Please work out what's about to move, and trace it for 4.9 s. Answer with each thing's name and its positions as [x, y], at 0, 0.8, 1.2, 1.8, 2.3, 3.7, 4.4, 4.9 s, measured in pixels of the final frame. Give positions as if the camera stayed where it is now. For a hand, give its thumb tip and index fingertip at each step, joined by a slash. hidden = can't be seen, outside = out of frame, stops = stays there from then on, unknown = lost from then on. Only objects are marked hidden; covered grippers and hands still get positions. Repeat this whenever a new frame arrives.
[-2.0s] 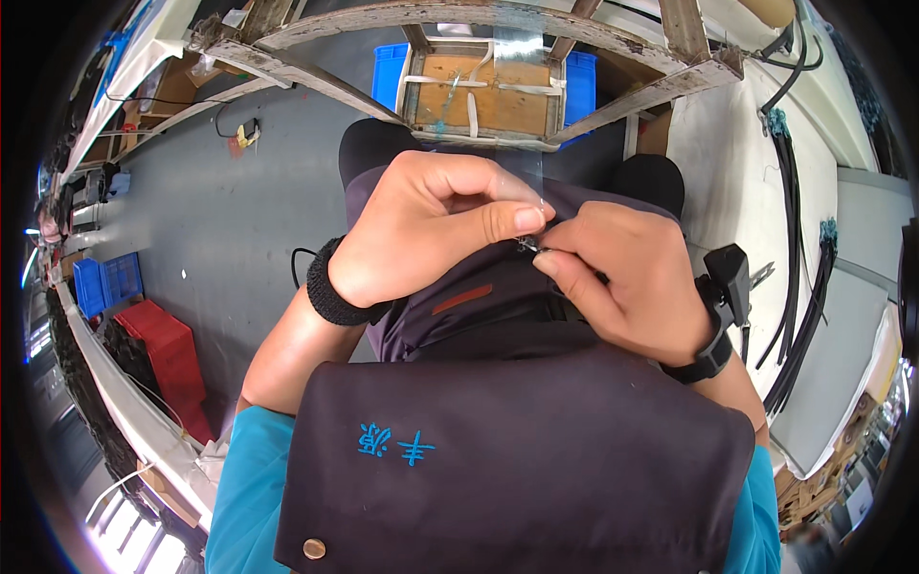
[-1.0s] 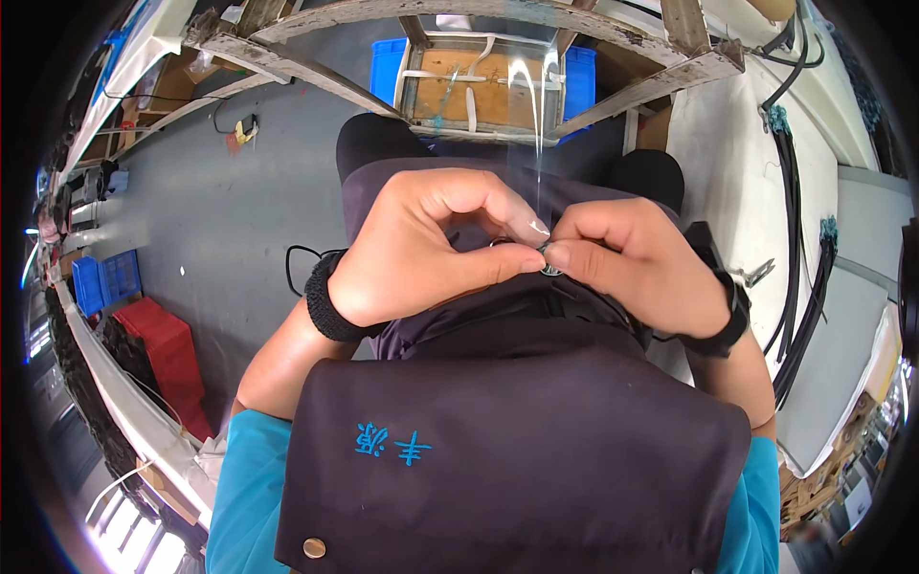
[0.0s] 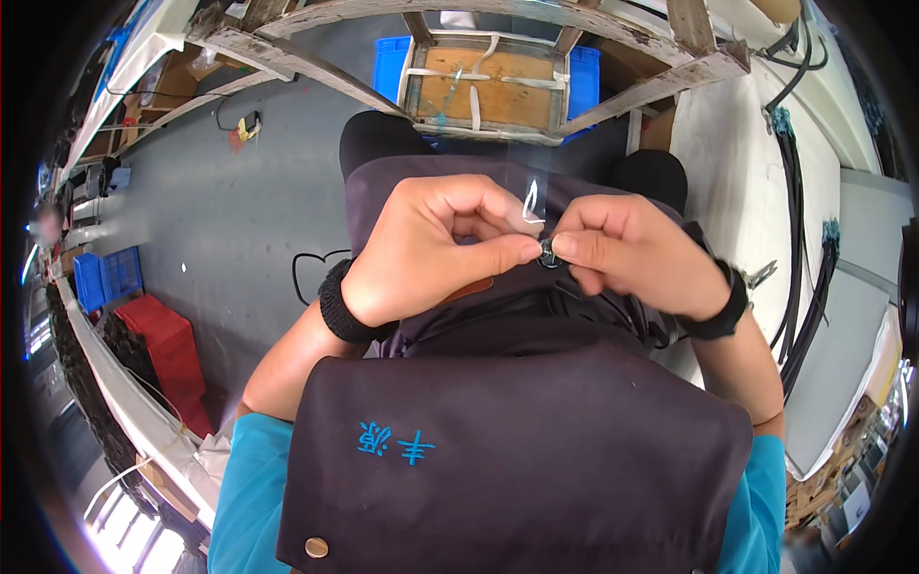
black strap with metal snap hook: [551, 255] [548, 245] [545, 248] [535, 272] [521, 276] [613, 267] [615, 274] [772, 380]
metal thread snips: [761, 273] [761, 273] [761, 273] [772, 272] [553, 230] [766, 236] stops
clear blue-tinted film strip: [533, 198] [523, 186] [497, 162] [497, 164] [491, 172] [513, 4] stops
left hand: [519, 258]/[523, 235] [527, 257]/[529, 222] [499, 211]/[497, 226] [500, 229]/[504, 216] [490, 239]/[490, 230] [595, 225]/[597, 207] [524, 230]/[529, 213] [521, 210]/[537, 189]
right hand: [558, 246]/[557, 263] [554, 237]/[546, 275] [558, 268]/[555, 274] [763, 274]/[771, 275] [572, 219]/[548, 245] [597, 269]/[616, 234] [641, 310]/[636, 267] [832, 315]/[816, 300]

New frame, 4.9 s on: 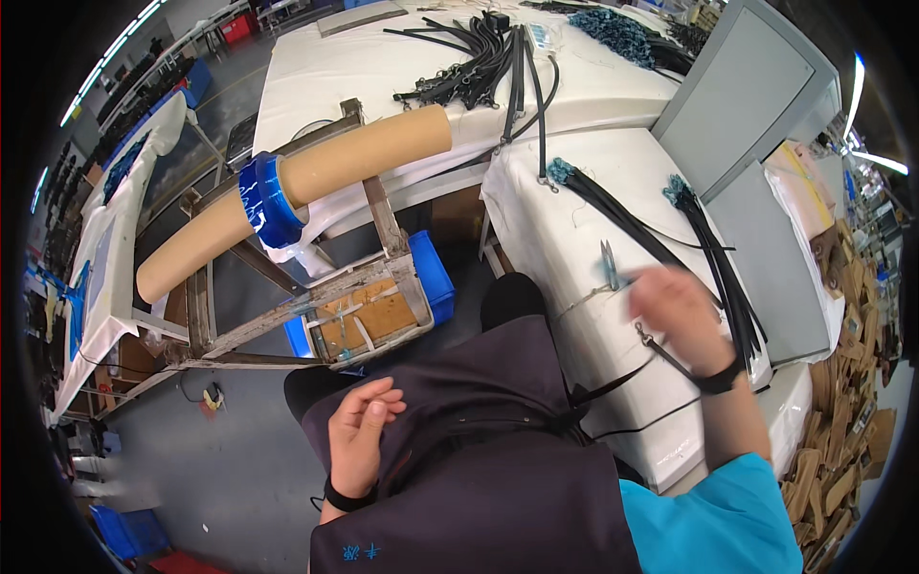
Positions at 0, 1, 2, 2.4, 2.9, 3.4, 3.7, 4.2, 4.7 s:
black strap with metal snap hook: [632, 373] [588, 179] hidden hidden hidden hidden hidden hidden hidden
black strap with metal snap hook: [672, 360] [672, 360] [653, 336] [467, 384] [401, 395] [386, 374] [368, 373] [332, 395] [327, 402]
clear blue-tinted film strip: [303, 302] [303, 302] [303, 302] [303, 302] [303, 302] [303, 302] [310, 318] [314, 380] [320, 369]
left hand: [378, 400]/[387, 382] [373, 391]/[376, 380] [405, 372]/[410, 360] [458, 391]/[468, 380] [399, 392]/[400, 390] [353, 364]/[340, 344] [345, 328]/[348, 324] [372, 404]/[380, 392] [379, 402]/[388, 399]
right hand: [640, 283]/[623, 289] [581, 176]/[582, 165] [648, 346]/[655, 336] [488, 395]/[489, 395] [427, 409]/[415, 377] [421, 376]/[417, 362] [408, 375]/[406, 359] [381, 393]/[372, 376] [382, 387]/[390, 380]

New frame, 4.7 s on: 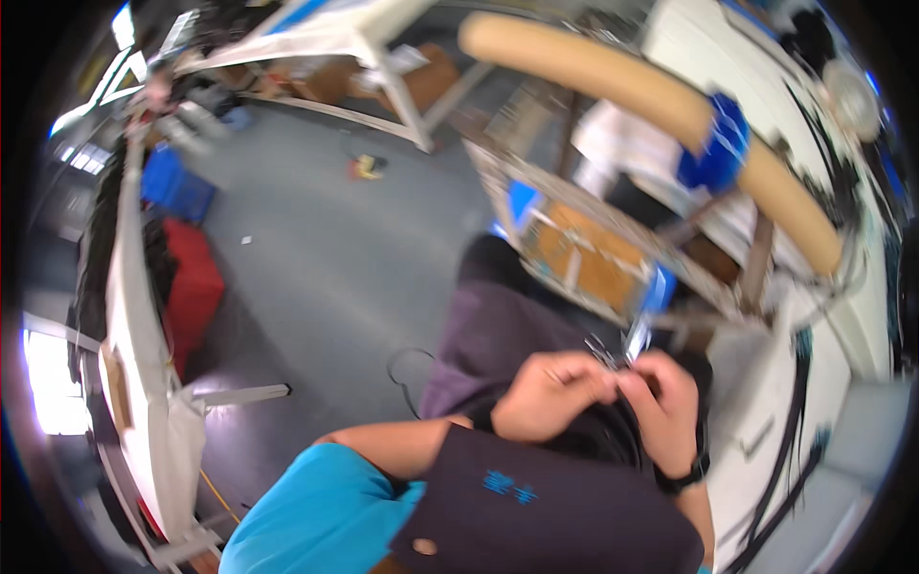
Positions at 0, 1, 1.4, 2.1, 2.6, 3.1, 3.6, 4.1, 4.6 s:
black strap with metal snap hook: [615, 364] [619, 363] [613, 395] [632, 401] [628, 408] [634, 404] [643, 405] [653, 393] [644, 390]
clear blue-tinted film strip: [639, 333] [636, 339] [643, 356] [653, 365] [639, 353] [663, 358] [654, 340] [648, 347] [656, 347]
left hand: [605, 382]/[611, 387] [593, 396]/[609, 391] [609, 390]/[608, 374] [625, 378]/[623, 381] [619, 384]/[617, 387] [629, 390]/[634, 385] [636, 363]/[637, 365] [621, 377]/[631, 364] [619, 401]/[645, 369]
right hand: [624, 378]/[632, 377] [618, 378]/[616, 381] [616, 399]/[618, 393] [627, 406]/[638, 400] [617, 418]/[637, 395] [641, 408]/[642, 410] [632, 411]/[649, 393] [638, 396]/[658, 369] [656, 388]/[647, 404]

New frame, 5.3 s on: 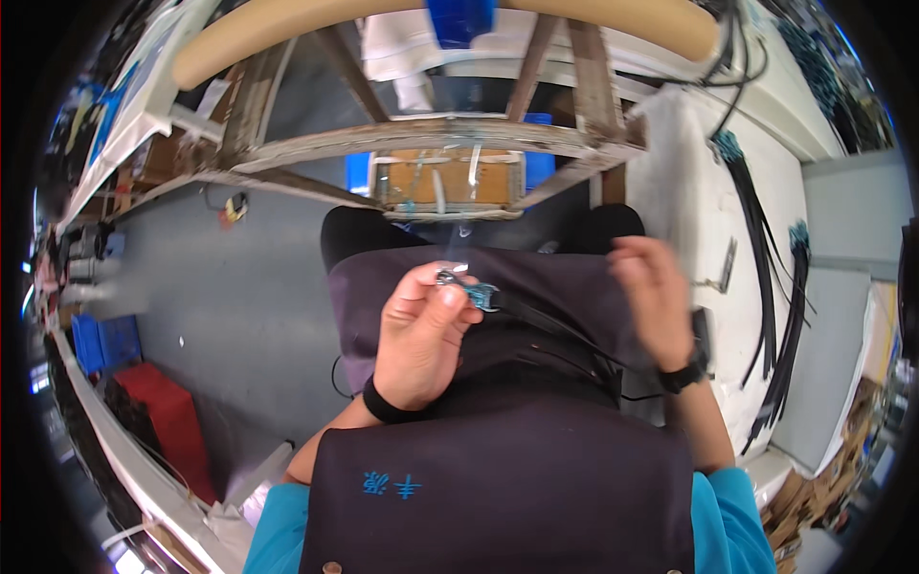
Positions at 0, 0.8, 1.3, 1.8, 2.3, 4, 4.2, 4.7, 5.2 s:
black strap with metal snap hook: [524, 313] [521, 333] [513, 328] [520, 336] [520, 355] [618, 375] [754, 332] [871, 257] [736, 165]
metal thread snips: [727, 265] [618, 288] [465, 280] [469, 277] [709, 264] [740, 290] stops
clear blue-tinted film strip: [459, 241] [456, 267] [444, 244] [463, 233] [451, 133] stops
left hand: [447, 292]/[454, 268] [466, 306]/[459, 287] [463, 312]/[460, 289] [474, 322]/[471, 296] [478, 311]/[473, 302] [599, 373]/[608, 344] [556, 342]/[571, 307] [523, 301]/[530, 279] [496, 294]/[499, 279]
right hand: [626, 264]/[627, 245] [623, 275]/[610, 268] [489, 271]/[506, 299] [490, 263]/[499, 304] [708, 268]/[704, 275] [606, 383]/[623, 353] [748, 338]/[755, 324] [867, 263]/[871, 257] [735, 159]/[738, 154]

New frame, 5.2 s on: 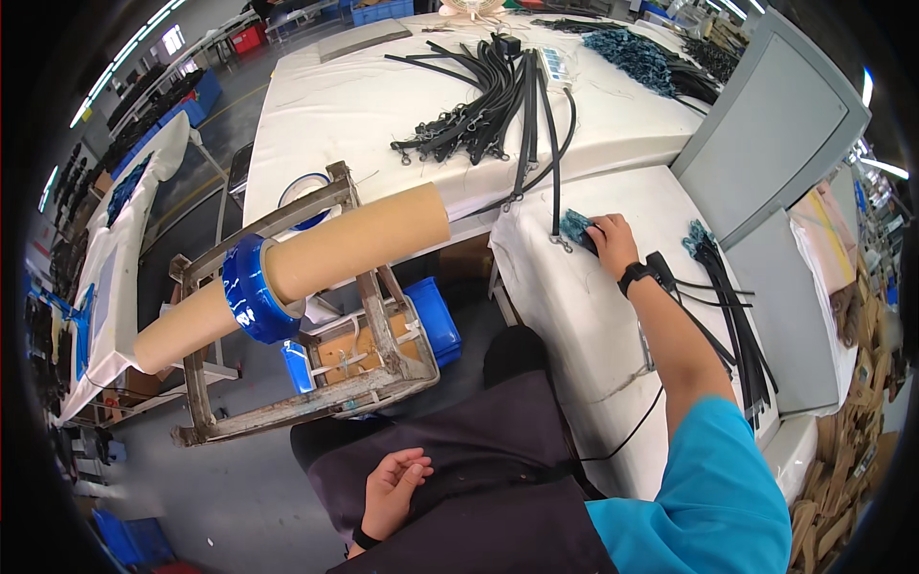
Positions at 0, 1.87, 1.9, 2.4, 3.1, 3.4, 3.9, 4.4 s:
black strap with metal snap hook: [554, 161] [348, 546] [340, 538] [352, 529] [356, 528] [348, 522] [340, 492] [305, 511]
clear blue-tinted film strip: [309, 406] [309, 406] [309, 406] [309, 406] [309, 406] [309, 406] [329, 438] [327, 491]
left hand: [416, 466]/[418, 452] [449, 488]/[476, 445] [444, 484]/[471, 447] [442, 495]/[442, 479] [399, 488]/[404, 491] [377, 487]/[384, 472] [362, 450]/[362, 442] [370, 494]/[349, 484]
right hand: [591, 230]/[592, 222] [494, 483]/[490, 476] [485, 484]/[477, 475] [434, 493]/[421, 481] [431, 506]/[428, 482] [428, 497]/[425, 479] [397, 472]/[386, 451] [378, 478]/[359, 461]

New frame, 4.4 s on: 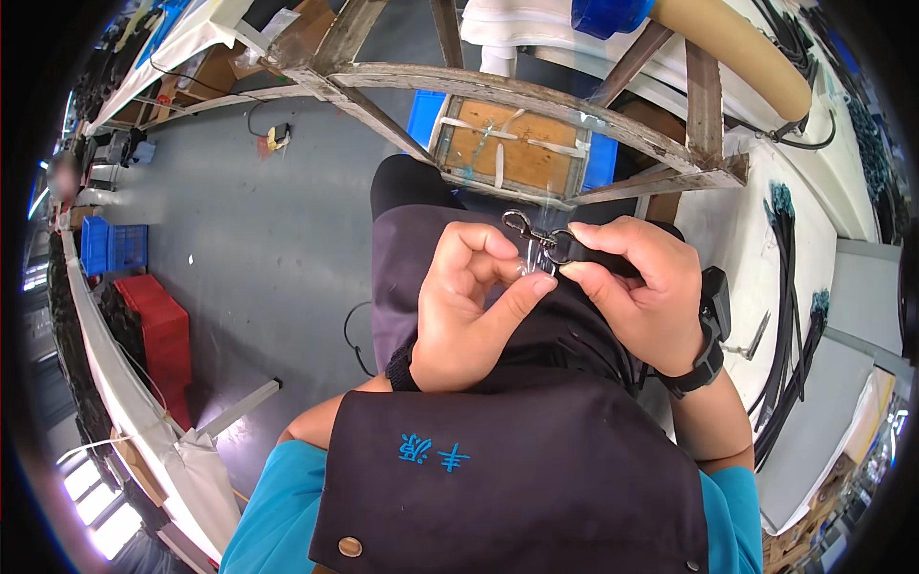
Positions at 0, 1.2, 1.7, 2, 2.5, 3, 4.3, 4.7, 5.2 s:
black strap with metal snap hook: [586, 254] [589, 282] [578, 293] [585, 298] [581, 290] [603, 300] [607, 290] [600, 295] [591, 285]
clear blue-tinted film strip: [543, 241] [583, 213] [579, 228] [592, 232] [594, 241] [609, 233] [599, 244] [578, 234] [595, 218]
left hand: [544, 281]/[519, 251] [553, 273]/[553, 262] [564, 252]/[557, 231] [576, 248]/[577, 243] [564, 279]/[568, 262] [591, 243]/[590, 246] [569, 289]/[579, 259] [566, 292]/[572, 264] [559, 277]/[571, 267]
right hand: [577, 266]/[581, 230] [581, 292]/[583, 263] [572, 306]/[585, 277] [579, 317]/[591, 289] [589, 281]/[605, 297] [593, 313]/[606, 289] [611, 265]/[608, 300] [600, 307]/[609, 265] [602, 277]/[588, 310]

